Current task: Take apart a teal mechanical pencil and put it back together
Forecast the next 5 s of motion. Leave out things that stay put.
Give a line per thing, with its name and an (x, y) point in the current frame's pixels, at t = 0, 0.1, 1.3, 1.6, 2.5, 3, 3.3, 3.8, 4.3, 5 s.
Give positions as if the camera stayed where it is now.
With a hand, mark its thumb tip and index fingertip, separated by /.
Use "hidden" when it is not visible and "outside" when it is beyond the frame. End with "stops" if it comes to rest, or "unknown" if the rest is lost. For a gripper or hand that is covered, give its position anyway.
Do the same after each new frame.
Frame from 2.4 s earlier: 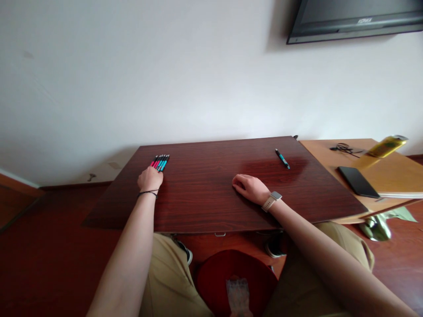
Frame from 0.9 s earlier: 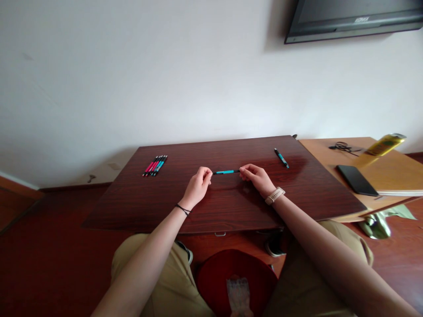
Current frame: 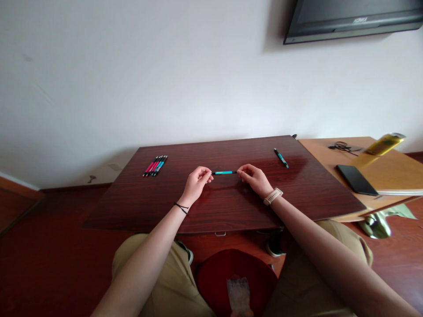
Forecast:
left hand: (211, 173)/(210, 174) (212, 175)/(211, 174) (212, 174)/(211, 186) (212, 174)/(211, 173) (207, 170)/(204, 182) (205, 169)/(203, 178) (203, 170)/(202, 171) (197, 178)/(203, 173) (197, 180)/(203, 174) (211, 178)/(213, 176)

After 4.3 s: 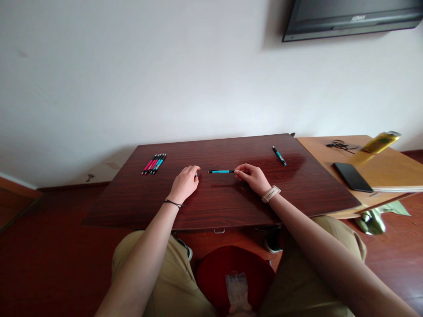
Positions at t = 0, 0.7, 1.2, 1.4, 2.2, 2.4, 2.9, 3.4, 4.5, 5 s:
left hand: (195, 177)/(202, 171) (209, 175)/(211, 173) (208, 174)/(211, 172) (209, 174)/(211, 173) (211, 175)/(212, 172) (211, 174)/(212, 174) (208, 170)/(206, 182) (212, 174)/(212, 174) (210, 172)/(209, 174) (207, 170)/(206, 174)
right hand: (235, 172)/(236, 172) (235, 172)/(236, 172) (235, 172)/(236, 172) (235, 172)/(236, 172) (235, 171)/(235, 172) (235, 171)/(236, 172) (234, 172)/(234, 173) (235, 171)/(235, 174) (236, 171)/(235, 172) (245, 164)/(245, 166)

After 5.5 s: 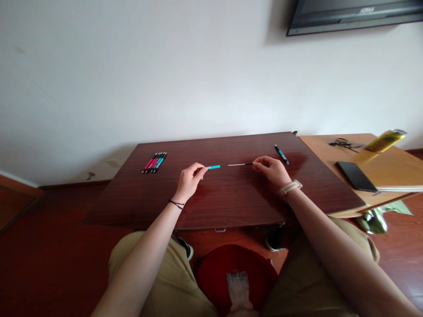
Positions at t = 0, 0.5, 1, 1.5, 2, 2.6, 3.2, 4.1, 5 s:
teal mechanical pencil (barrel): (213, 167) (213, 168) (220, 172) (224, 180) (220, 177) (217, 175) (224, 177) (226, 179) (236, 168)
black pencil grip with thin inner tube: (244, 164) (253, 170) stops
left hand: (206, 169)/(205, 173) (206, 170)/(205, 174) (214, 173)/(212, 176) (220, 180)/(218, 183) (215, 178)/(213, 179) (213, 176)/(211, 178) (218, 179)/(217, 178) (222, 183)/(223, 181) (239, 203)/(245, 194)
right hand: (254, 164)/(254, 164) (262, 171)/(262, 169) (247, 162)/(233, 171) (242, 166)/(228, 175) (242, 166)/(228, 175) (241, 168)/(229, 174) (236, 174)/(231, 175) (234, 177)/(229, 175) (246, 166)/(240, 163)

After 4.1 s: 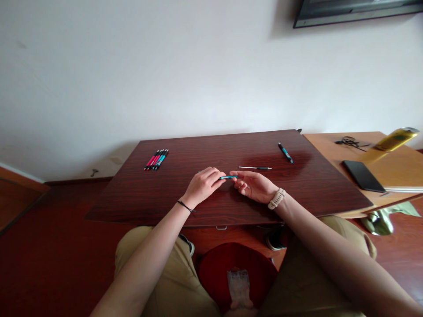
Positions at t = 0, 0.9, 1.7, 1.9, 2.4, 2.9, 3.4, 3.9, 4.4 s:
teal mechanical pencil (barrel): (229, 177) (239, 166) (235, 169) (235, 169) (236, 169) (234, 169) (232, 169) (238, 169) (238, 170)
small black and silver pencil plunger: hidden hidden hidden hidden hidden hidden hidden (215, 162) (206, 170)
left hand: (224, 181)/(225, 179) (242, 201)/(248, 192) (236, 190)/(244, 180) (235, 189)/(242, 179) (232, 186)/(240, 178) (232, 187)/(240, 180) (233, 187)/(241, 178) (211, 171)/(218, 164) (204, 172)/(207, 172)
right hand: (237, 175)/(231, 173) (249, 163)/(243, 161) (246, 165)/(238, 164) (246, 165)/(238, 164) (246, 165)/(238, 164) (245, 164)/(237, 164) (243, 165)/(234, 166) (247, 165)/(240, 165) (248, 164)/(240, 165)

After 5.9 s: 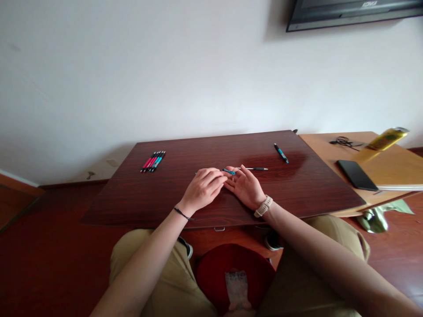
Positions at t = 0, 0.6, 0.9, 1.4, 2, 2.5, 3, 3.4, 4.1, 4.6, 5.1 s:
teal mechanical pencil (barrel): (229, 172) (229, 174) (228, 172) (229, 172) (230, 173) (230, 173) (230, 173) (233, 172) (232, 173) (232, 173) (222, 178)
small white pencil mechanism piece: hidden hidden hidden hidden hidden hidden hidden (213, 165) (208, 174) hidden hidden
left hand: (220, 184)/(227, 180) (227, 191)/(234, 186) (227, 191)/(235, 184) (227, 191)/(235, 183) (226, 191)/(235, 183) (226, 190)/(235, 183) (226, 191)/(236, 183) (209, 175)/(216, 168) (207, 175)/(211, 175) (207, 175)/(211, 172) (212, 178)/(219, 177)

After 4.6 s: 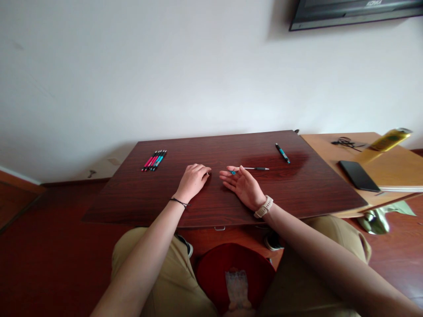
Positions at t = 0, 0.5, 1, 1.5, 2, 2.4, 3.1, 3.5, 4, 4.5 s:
teal mechanical pencil (barrel): (233, 173) (224, 177) (226, 175) (227, 179) (226, 185) (219, 175) (221, 179) (223, 181) (235, 167) (234, 170)
left hand: (208, 174)/(212, 171) (213, 177)/(220, 176) (218, 178)/(220, 176) (224, 183)/(225, 180) (227, 186)/(229, 184) (221, 180)/(222, 165) (223, 181)/(220, 167) (224, 182)/(221, 167) (227, 187)/(228, 177) (228, 189)/(230, 181)
right hand: (239, 167)/(230, 169) (236, 170)/(233, 176) (237, 170)/(236, 175) (230, 174)/(225, 177) (226, 179)/(220, 186) (223, 185)/(220, 183) (225, 192)/(224, 163) (225, 193)/(221, 165) (235, 179)/(238, 148) (236, 178)/(235, 150)

